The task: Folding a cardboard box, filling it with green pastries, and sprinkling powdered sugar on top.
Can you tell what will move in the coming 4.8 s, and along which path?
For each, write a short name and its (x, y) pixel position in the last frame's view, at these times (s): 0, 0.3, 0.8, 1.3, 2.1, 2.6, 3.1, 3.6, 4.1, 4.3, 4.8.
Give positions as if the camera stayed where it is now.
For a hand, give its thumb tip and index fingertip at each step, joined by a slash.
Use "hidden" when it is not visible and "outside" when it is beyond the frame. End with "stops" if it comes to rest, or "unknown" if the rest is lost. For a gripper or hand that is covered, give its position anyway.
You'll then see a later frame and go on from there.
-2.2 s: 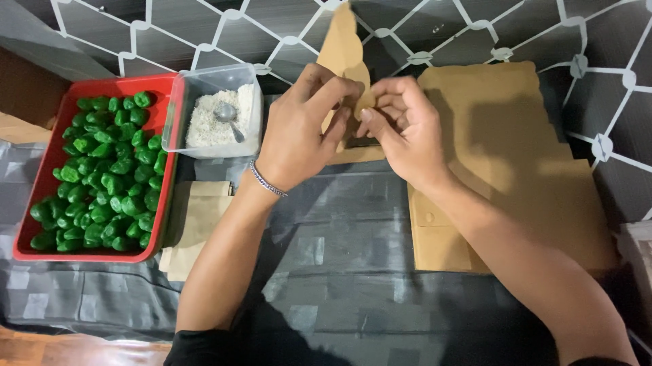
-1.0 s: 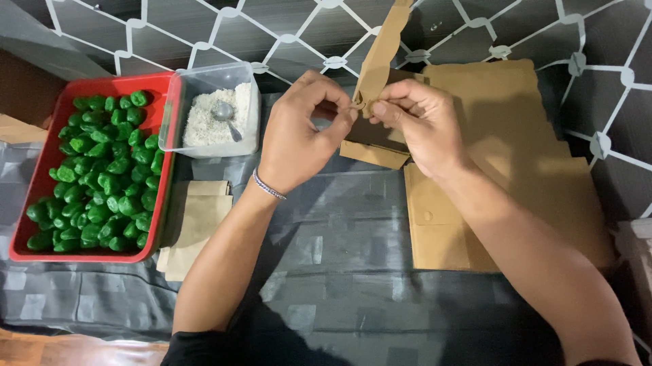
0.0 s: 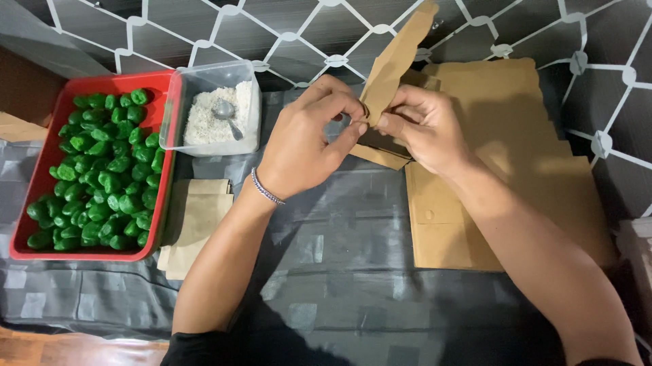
brown cardboard clamshell box: (387, 107) (381, 110) (380, 110) (382, 110) (361, 120) (356, 123) (351, 123) (350, 122) stops
left hand: (360, 122)/(359, 123) (364, 131)/(374, 99) (370, 127)/(376, 103) (369, 120)/(368, 100) (284, 90)/(295, 66) (391, 127)/(377, 79) (355, 114)/(359, 73) (372, 117)/(346, 67) (367, 107)/(335, 69) stops
right hand: (371, 117)/(376, 112) (381, 113)/(378, 111) (376, 113)/(371, 111) (378, 118)/(370, 111) (407, 79)/(416, 87) (392, 115)/(411, 120) (391, 115)/(403, 113) (382, 112)/(393, 113) (380, 106)/(396, 106) (381, 105)/(390, 106) (390, 102)/(397, 105)

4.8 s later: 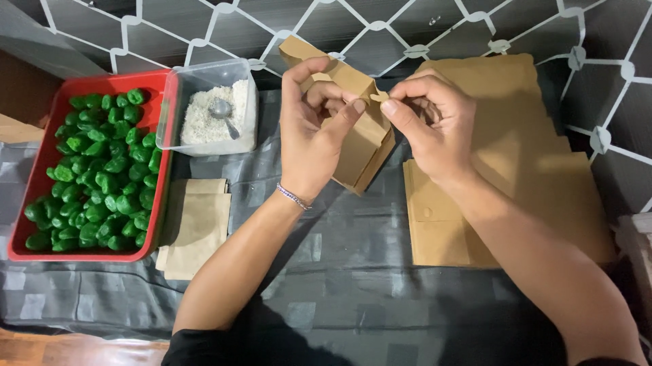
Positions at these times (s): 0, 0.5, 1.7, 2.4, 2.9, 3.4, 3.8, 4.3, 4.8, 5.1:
brown cardboard clamshell box: (342, 117) (337, 115) (324, 117) (311, 113) (307, 109) (343, 117) (353, 151) (353, 156) stops
left hand: (361, 101)/(330, 68) (363, 104)/(331, 68) (360, 104)/(318, 58) (364, 108)/(332, 68) (346, 112)/(325, 68) (346, 107)/(326, 63) (289, 236)/(284, 210) (247, 299)/(212, 253) (185, 265)/(180, 240) (181, 258)/(133, 231)
right hand: (385, 99)/(393, 102) (379, 99)/(386, 102) (367, 105)/(372, 105) (373, 111)/(384, 96) (352, 142)/(362, 109) (391, 91)/(421, 44) (389, 98)/(391, 78) (384, 161)/(389, 91) (389, 157)/(400, 91) (390, 152)/(393, 97)

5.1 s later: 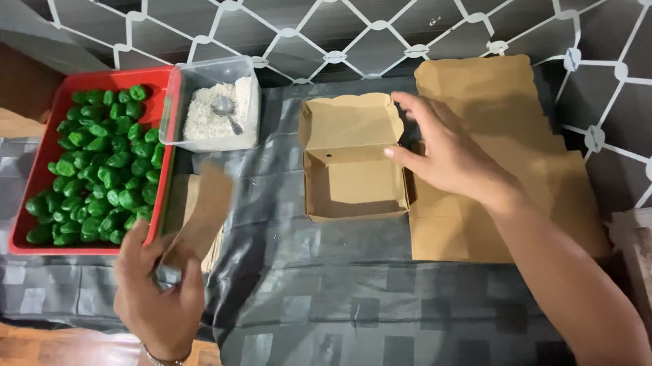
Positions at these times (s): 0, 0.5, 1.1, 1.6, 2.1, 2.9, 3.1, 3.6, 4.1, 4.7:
brown cardboard clamshell box: (354, 155) (354, 155) (352, 156) (350, 156) (347, 156) (342, 153) (341, 156) (332, 154) (327, 155) (320, 160)
beige paper liner: (199, 219) (356, 170) (352, 186) (350, 184) (347, 185) (346, 181) (346, 183) (338, 183) (325, 187) (325, 187)
left hand: (183, 254)/(137, 226) (318, 168)/(291, 120) (338, 207)/(333, 181) (348, 223)/(336, 195) (339, 219)/(323, 195) (336, 226)/(325, 206) (334, 223)/(321, 206) (321, 221)/(315, 198) (205, 156)/(204, 142) (132, 172)/(121, 150)
right hand: (390, 151)/(394, 97) (382, 164)/(377, 115) (374, 176)/(371, 166) (362, 220)/(384, 192) (387, 218)/(389, 206) (385, 223)/(382, 214) (385, 220)/(385, 211) (380, 216)/(367, 201) (374, 211)/(377, 192) (354, 223)/(368, 204)

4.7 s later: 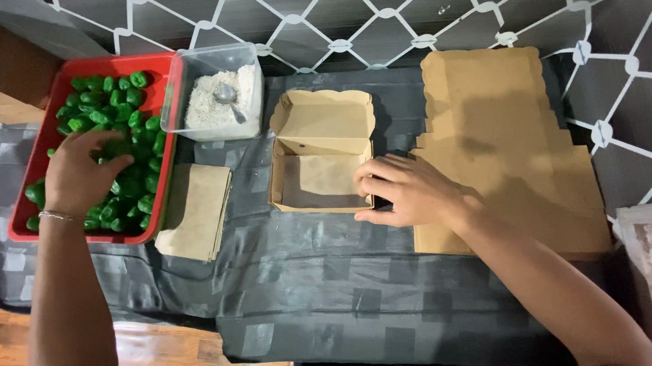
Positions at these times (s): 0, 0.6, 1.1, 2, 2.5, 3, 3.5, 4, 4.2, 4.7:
green pastry: (115, 148) hidden hidden hidden hidden hidden hidden (295, 150) stops
left hand: (130, 160)/(120, 137) (313, 177)/(294, 173) (317, 159)/(312, 168) (316, 154)/(315, 158) (306, 156)/(303, 164) (296, 151)/(302, 153) (301, 156)/(297, 168) (134, 42)/(137, 26) (124, 68)/(137, 50) (142, 84)/(116, 75)
right hand: (355, 214)/(369, 194) (354, 215)/(360, 195) (356, 217)/(367, 197) (357, 216)/(367, 201) (361, 208)/(368, 198) (359, 205)/(369, 197) (363, 202)/(367, 199) (363, 194)/(368, 193) stops

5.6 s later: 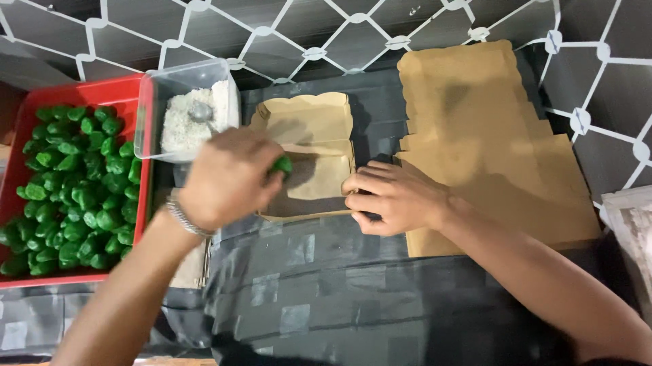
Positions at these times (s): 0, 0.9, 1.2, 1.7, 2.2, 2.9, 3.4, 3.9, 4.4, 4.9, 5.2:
green pastry: (281, 165) (303, 174) (309, 177) (303, 171) (297, 164) stops
green pastry: (112, 125) (112, 125) (112, 125) (112, 125) hidden hidden (125, 96) (316, 172) hidden hidden hidden
left hand: (281, 165)/(277, 161) (298, 167)/(298, 161) (306, 186)/(305, 161) (297, 165)/(298, 166) (111, 99)/(129, 91) (125, 121)/(105, 112) (122, 94)/(122, 86) (315, 173)/(323, 158) (319, 163)/(321, 159) (323, 169)/(321, 166) (322, 169)/(321, 166)

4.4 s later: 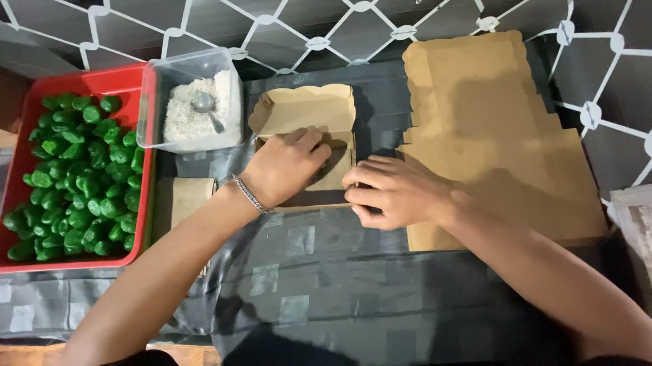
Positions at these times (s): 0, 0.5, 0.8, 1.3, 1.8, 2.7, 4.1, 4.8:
green pastry: hidden hidden hidden hidden (111, 134) (322, 156) (342, 160) (336, 153)
left hand: (320, 156)/(322, 151) (324, 162)/(322, 158) (322, 162)/(322, 158) (103, 86)/(78, 54) (136, 143)/(133, 135) (326, 162)/(333, 145) (339, 159)/(339, 147) (312, 172)/(325, 116)
right hand: (353, 202)/(354, 202) (352, 201)/(356, 201) (353, 203)/(354, 200) (345, 205)/(344, 188) (345, 202)/(343, 186) (351, 202)/(348, 170) (347, 200)/(346, 179) (347, 202)/(352, 180)

